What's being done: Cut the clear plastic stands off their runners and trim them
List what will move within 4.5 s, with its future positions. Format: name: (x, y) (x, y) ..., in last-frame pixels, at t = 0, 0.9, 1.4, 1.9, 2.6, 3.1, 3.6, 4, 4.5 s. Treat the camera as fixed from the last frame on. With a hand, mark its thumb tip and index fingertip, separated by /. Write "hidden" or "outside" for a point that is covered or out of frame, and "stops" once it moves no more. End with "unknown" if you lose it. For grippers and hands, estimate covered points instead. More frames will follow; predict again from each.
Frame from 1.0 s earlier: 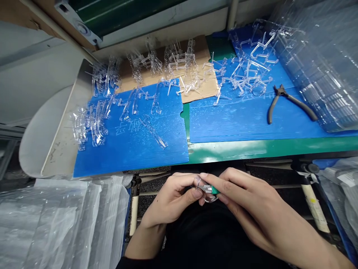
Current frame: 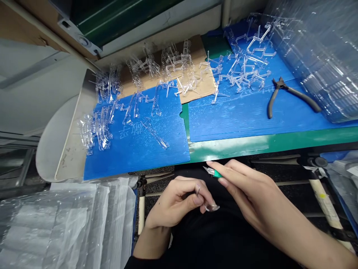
green craft knife: (215, 173) (213, 190) (220, 180) (230, 180) (223, 172) (214, 187) (216, 186) (215, 160) (272, 145)
clear plastic stand: (206, 200) (204, 194) (208, 203) (172, 175) (187, 173) (186, 180) (187, 181) (194, 185) (237, 169)
left hand: (204, 197)/(215, 206) (206, 193)/(211, 204) (207, 199)/(217, 205) (133, 164)/(130, 147) (192, 175)/(198, 177) (192, 184)/(191, 183) (194, 183)/(192, 185) (204, 190)/(202, 189) (244, 176)/(233, 165)
right hand: (224, 179)/(205, 168) (228, 194)/(202, 176) (231, 189)/(209, 174) (204, 184)/(203, 182) (217, 177)/(207, 170) (214, 188)/(207, 184) (215, 188)/(207, 185) (215, 161)/(208, 158) (274, 148)/(260, 143)

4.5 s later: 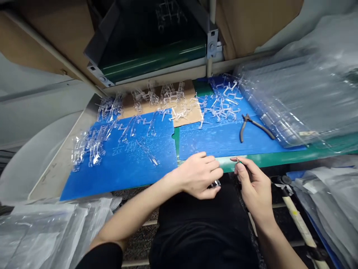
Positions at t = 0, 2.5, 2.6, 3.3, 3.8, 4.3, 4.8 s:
green craft knife: (238, 162) hidden (242, 186) (203, 178) (179, 173) (177, 180) (180, 181)
clear plastic stand: (149, 153) (162, 171) (171, 174) (174, 176) (160, 179) (165, 183) (167, 183)
left hand: (220, 189)/(212, 180) (162, 174)/(164, 160) (168, 180)/(171, 170) (165, 178)/(174, 177) (154, 177)/(159, 173) (157, 181)/(162, 177) (159, 182)/(164, 179)

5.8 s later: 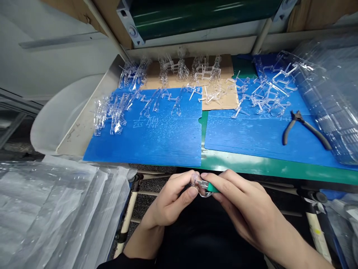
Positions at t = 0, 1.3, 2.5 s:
green craft knife: (210, 187) (220, 186) (237, 181)
clear plastic stand: (200, 185) (201, 193) (207, 197)
left hand: (199, 190)/(203, 198) (201, 196)/(204, 202) (204, 202)/(207, 210)
right hand: (217, 193)/(199, 178) (224, 197)/(210, 178) (206, 185)/(204, 180)

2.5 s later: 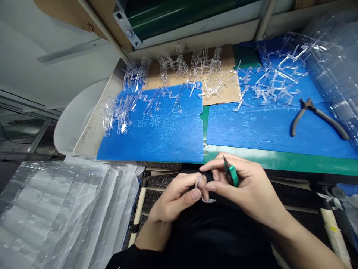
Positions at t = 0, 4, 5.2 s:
green craft knife: (232, 173) (266, 122) (266, 122)
dark-handled cutting pliers: (312, 115) (300, 181) (222, 186)
clear plastic stand: hidden (211, 136) (208, 164)
clear plastic stand: hidden (239, 123) (259, 164)
clear plastic runner: hidden (221, 137) (232, 161)
left hand: (200, 195)/(204, 203) (212, 145)/(204, 156) (215, 165)/(204, 174)
right hand: (201, 178)/(200, 174) (270, 182)/(258, 179) (220, 202)/(218, 201)

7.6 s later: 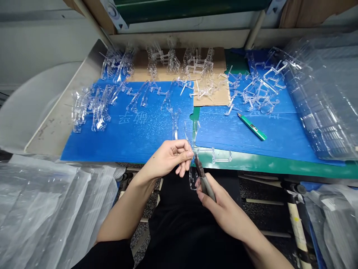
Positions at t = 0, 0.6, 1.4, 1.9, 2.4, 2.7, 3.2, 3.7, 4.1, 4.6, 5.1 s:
green craft knife: (252, 127) (252, 127) (252, 127) (252, 127) (236, 139) (228, 174) (217, 186) (228, 159) (221, 183) (221, 194) (221, 193)
dark-handled cutting pliers: (204, 179) (209, 178) (228, 125) (295, 121) (291, 126) stops
clear plastic stand: (192, 157) (199, 154) (211, 122) (175, 132) (191, 160) (195, 176) (196, 179) (204, 184) (209, 184) (210, 191) (210, 191)
clear plastic runner: (215, 155) (220, 155) (208, 94) hidden hidden hidden hidden hidden hidden hidden hidden
left hand: (197, 154)/(189, 159) (203, 151)/(194, 159) (218, 108)/(204, 113) (193, 116)/(181, 105) (192, 163)/(197, 161) (197, 179)/(201, 176) (197, 177)/(201, 179) (205, 183)/(210, 184) (209, 186)/(212, 194) (213, 196)/(212, 202) (212, 195)/(212, 202)
right hand: (197, 189)/(197, 191) (203, 190)/(204, 192) (216, 134)/(221, 139) (285, 123)/(298, 121) (235, 140)/(234, 142) (229, 179)/(220, 171) (223, 190)/(213, 176) (229, 164)/(223, 158) (228, 193)/(216, 176) (229, 206)/(215, 186) (231, 206)/(218, 192)

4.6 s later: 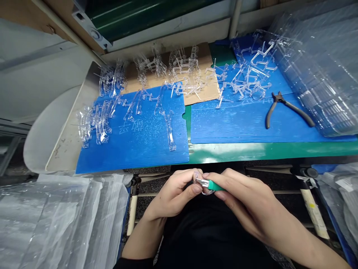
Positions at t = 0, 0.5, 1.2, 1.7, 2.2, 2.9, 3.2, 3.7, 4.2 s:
green craft knife: (213, 185) (214, 184) (230, 176) (271, 166) (238, 160) (221, 179) (217, 184) (218, 187) (221, 178)
clear plastic stand: (200, 183) (200, 184) (167, 166) (208, 157) (195, 201) (192, 179) (194, 178) (196, 179) (192, 173)
left hand: (202, 187)/(204, 194) (201, 186)/(204, 194) (126, 152)/(141, 158) (144, 200)/(129, 141) (206, 182)/(220, 178) (200, 183)/(201, 180) (202, 182)/(200, 182) stops
right hand: (219, 196)/(200, 177) (220, 196)/(204, 183) (205, 177)/(206, 168) (230, 162)/(233, 163) (213, 167)/(216, 168) (222, 183)/(211, 177) (220, 188)/(207, 170) (221, 189)/(204, 169) (221, 176)/(210, 151)

